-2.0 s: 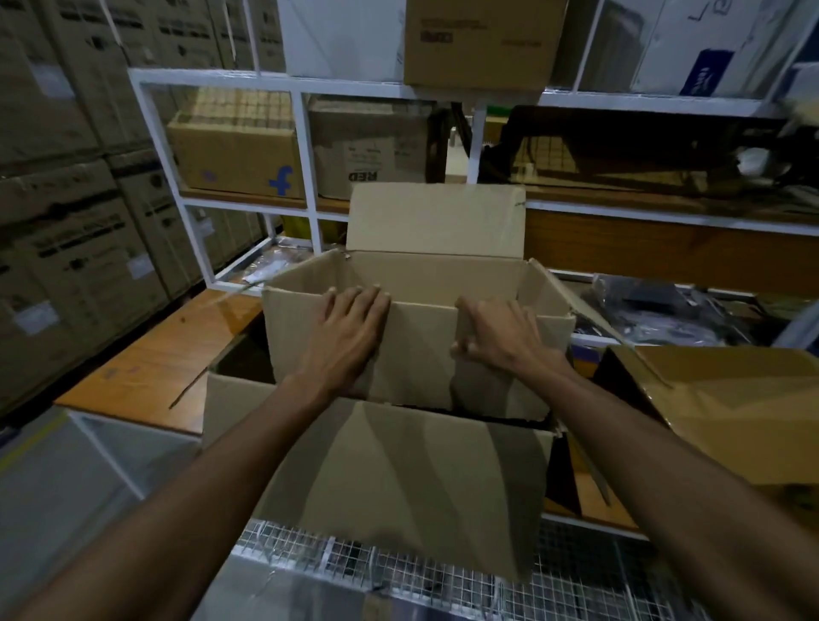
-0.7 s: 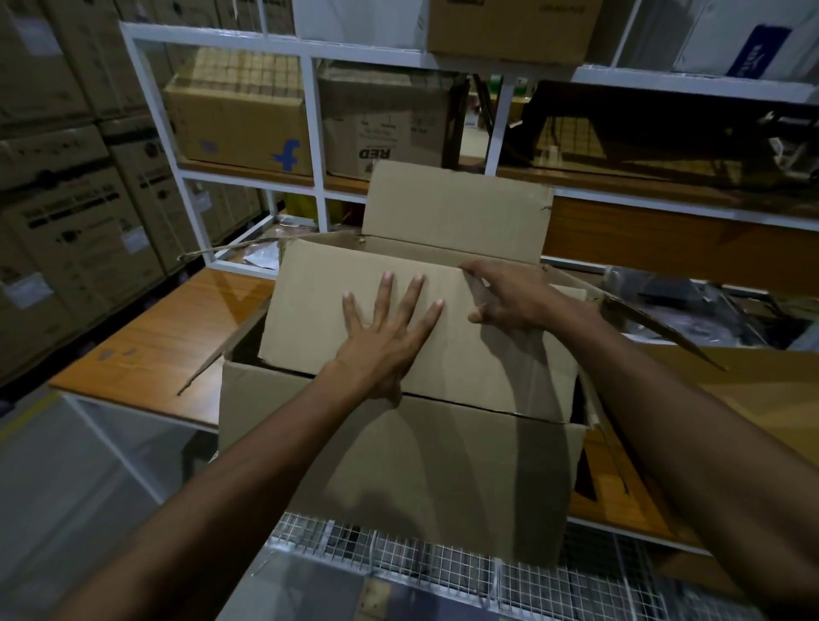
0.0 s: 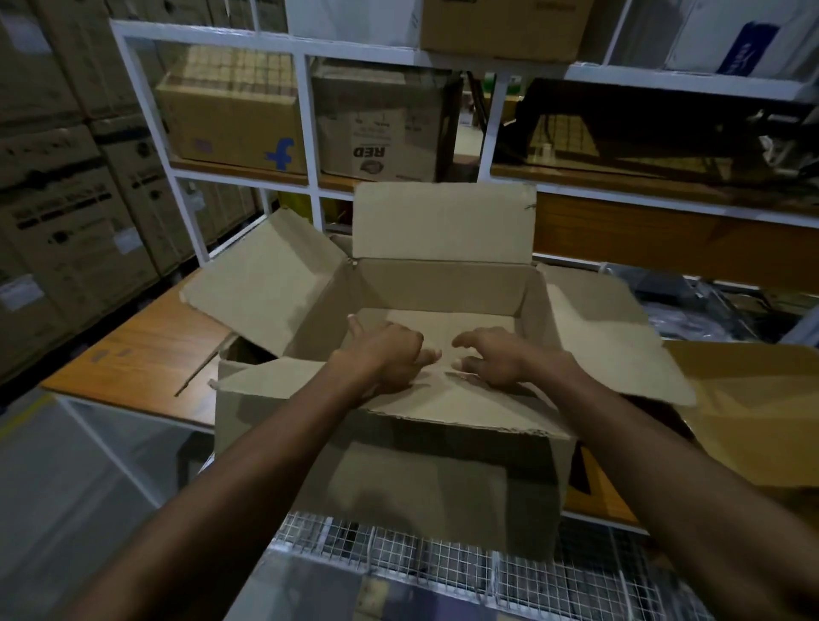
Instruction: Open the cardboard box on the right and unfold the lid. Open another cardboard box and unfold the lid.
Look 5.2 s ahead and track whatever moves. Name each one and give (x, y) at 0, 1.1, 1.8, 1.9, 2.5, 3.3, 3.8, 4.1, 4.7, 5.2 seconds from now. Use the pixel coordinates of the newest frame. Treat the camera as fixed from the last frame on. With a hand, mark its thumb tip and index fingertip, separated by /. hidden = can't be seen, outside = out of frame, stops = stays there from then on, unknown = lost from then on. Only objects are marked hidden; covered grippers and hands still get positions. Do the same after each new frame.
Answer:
yellow-brown taped cardboard box: (755, 416) (755, 416) (755, 416) (755, 416) (755, 416) (724, 415) (708, 417) (710, 418) (718, 404) (719, 412)
left hand: (436, 349)/(417, 354) (484, 347)/(459, 348) (532, 333)/(523, 295) (558, 332)/(552, 286) (749, 365)/(747, 316) (780, 430)/(743, 398) (737, 394)/(706, 378) (749, 405)/(715, 372) (777, 385)/(754, 341) (769, 389)/(755, 327)
right hand: (456, 361)/(453, 341) (555, 347)/(559, 338) (559, 323)/(559, 302) (575, 321)/(573, 295) (745, 356)/(740, 324) outside (766, 391)/(774, 389) (764, 399)/(775, 381) (786, 436)/(804, 408) (788, 455)/(816, 422)

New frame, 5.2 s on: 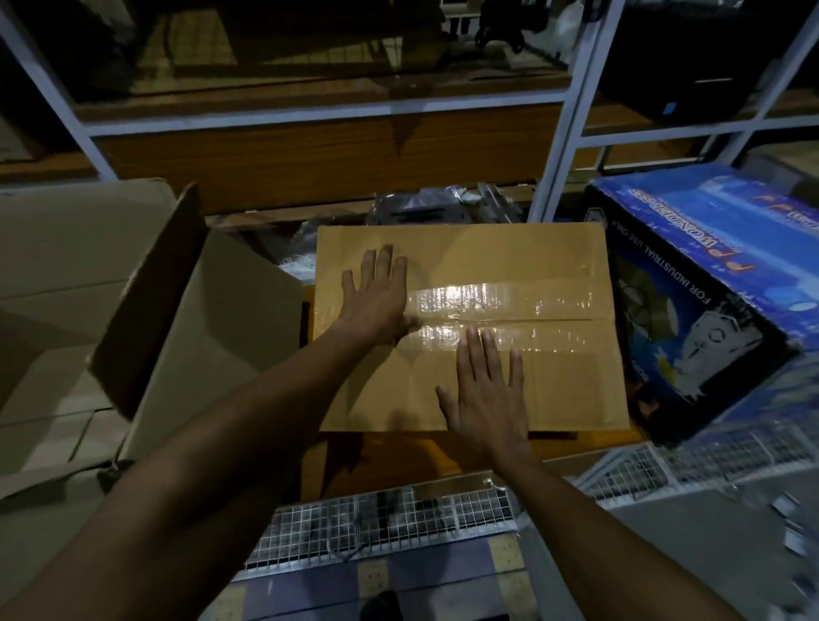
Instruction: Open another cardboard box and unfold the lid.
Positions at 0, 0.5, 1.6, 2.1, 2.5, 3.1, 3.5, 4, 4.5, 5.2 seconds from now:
yellow-brown taped cardboard box: (467, 327) (470, 335) (470, 342) (468, 320) (475, 304) (478, 321) (460, 357) (438, 359) (416, 358) (434, 357)
left hand: (421, 319)/(399, 251) (404, 328)/(393, 226) (395, 331)/(379, 227) (397, 333)/(383, 248) (441, 262)/(413, 256) (462, 339)/(422, 272) (461, 406)/(439, 348) (428, 395)/(421, 362) (463, 363)/(452, 341) (495, 371)/(484, 339)
right hand: (441, 386)/(470, 339) (444, 404)/(472, 355) (442, 353)/(458, 258) (471, 302)/(490, 239) (481, 319)/(501, 291) (495, 317)/(512, 272) (500, 361)/(513, 337) (472, 385)/(483, 359) (480, 365)/(480, 335) (543, 358)/(559, 337)

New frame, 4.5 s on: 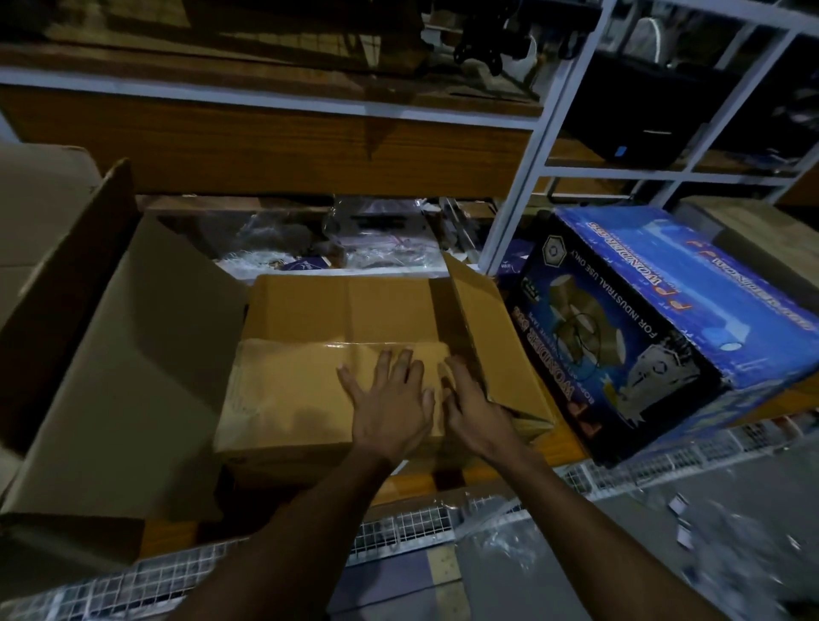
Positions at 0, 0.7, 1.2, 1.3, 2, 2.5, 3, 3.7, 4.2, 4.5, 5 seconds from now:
yellow-brown taped cardboard box: (371, 371) (403, 372) (418, 376) (419, 379) (417, 375) (423, 377) (431, 391) (430, 421) stops
left hand: (430, 385)/(418, 360) (461, 394)/(450, 360) (474, 399)/(451, 363) (478, 401)/(452, 365) (472, 391)/(452, 356) (443, 330)/(426, 312) (449, 319)/(428, 315) (442, 444)/(422, 450) (440, 449)/(425, 449) (452, 446)/(433, 452) (371, 419)/(348, 392)
right hand: (447, 388)/(447, 356) (507, 382)/(521, 360) (509, 387)/(524, 372) (512, 387)/(526, 372) (508, 386)/(512, 365) (467, 316)/(463, 318) (477, 318)/(481, 333) (474, 475)/(463, 446) (467, 466)/(464, 442) (477, 467)/(475, 449) (385, 421)/(387, 431)

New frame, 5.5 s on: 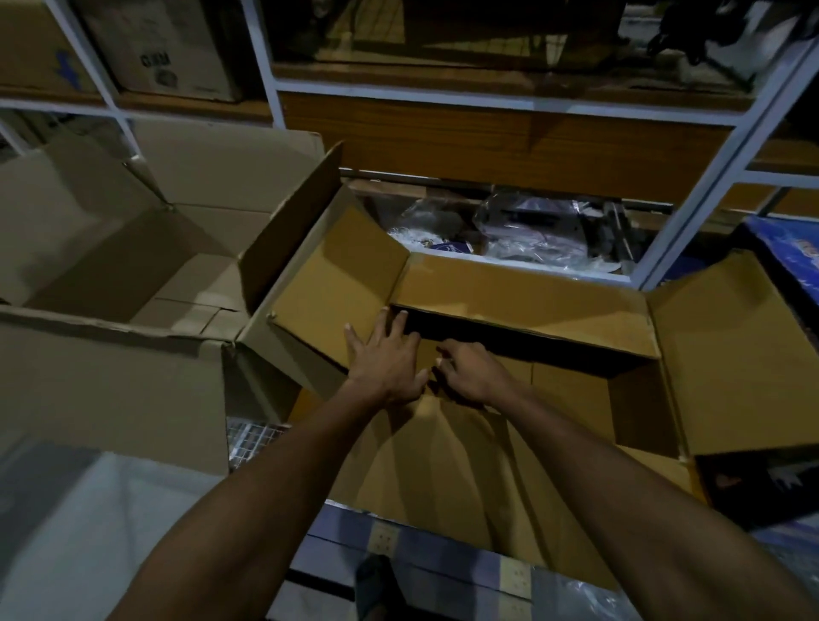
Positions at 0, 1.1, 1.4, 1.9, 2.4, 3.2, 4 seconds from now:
yellow-brown taped cardboard box: (499, 384) (501, 355) (499, 354) (500, 352) (501, 356) (501, 359) (613, 288)
left hand: (428, 367)/(413, 334) (468, 291)/(463, 243) (464, 292)/(457, 248) (461, 307)/(455, 259) (489, 399)/(475, 372) (447, 426)/(452, 393) (507, 357)/(515, 312)
right hand: (438, 359)/(439, 349) (488, 295)/(506, 253) (492, 295)/(508, 262) (493, 314)/(508, 283) (507, 390)/(522, 380) (524, 448)/(534, 425) (633, 393)/(649, 367)

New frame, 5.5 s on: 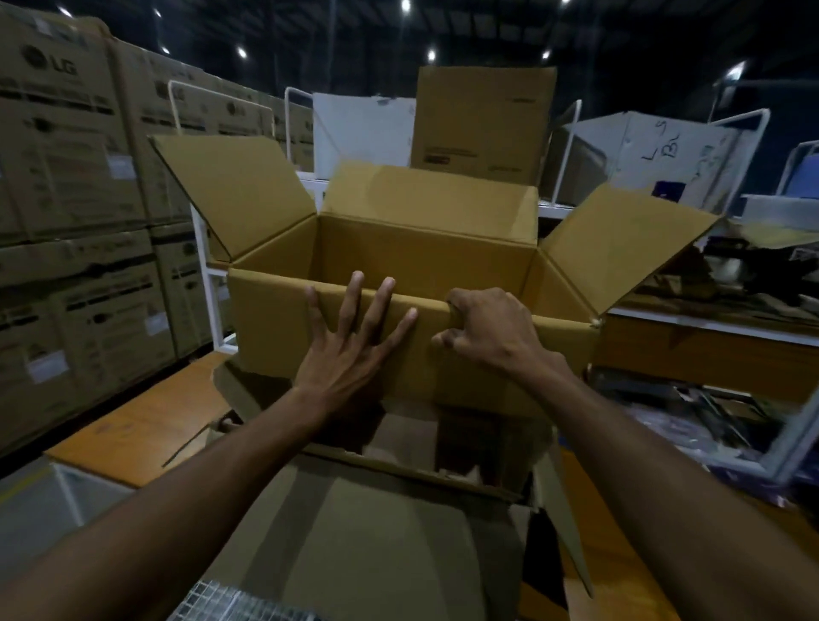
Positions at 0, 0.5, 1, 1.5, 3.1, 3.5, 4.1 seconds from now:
yellow-brown taped cardboard box: (416, 307) (392, 328) (402, 341) (401, 349) (414, 390) (472, 400) (582, 419)
left hand: (385, 390)/(403, 301) (370, 430)/(399, 343) (377, 441)/(406, 360) (375, 446)/(412, 366) (372, 443)/(370, 410) unknown
right hand: (431, 334)/(444, 313) (415, 365)/(430, 355) (421, 380)/(433, 367) (419, 391)/(430, 376) (449, 441)/(452, 421) unknown

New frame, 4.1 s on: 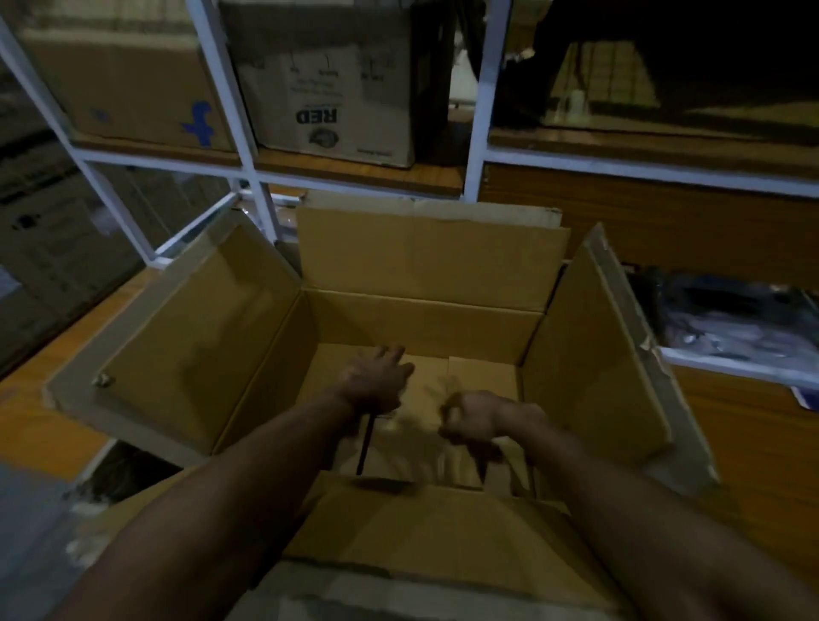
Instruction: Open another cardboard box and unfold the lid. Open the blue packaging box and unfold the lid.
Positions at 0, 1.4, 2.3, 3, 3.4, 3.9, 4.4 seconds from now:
left hand: (408, 398)/(415, 360) outside outside outside outside outside outside
right hand: (441, 427)/(451, 411) outside outside outside outside outside outside

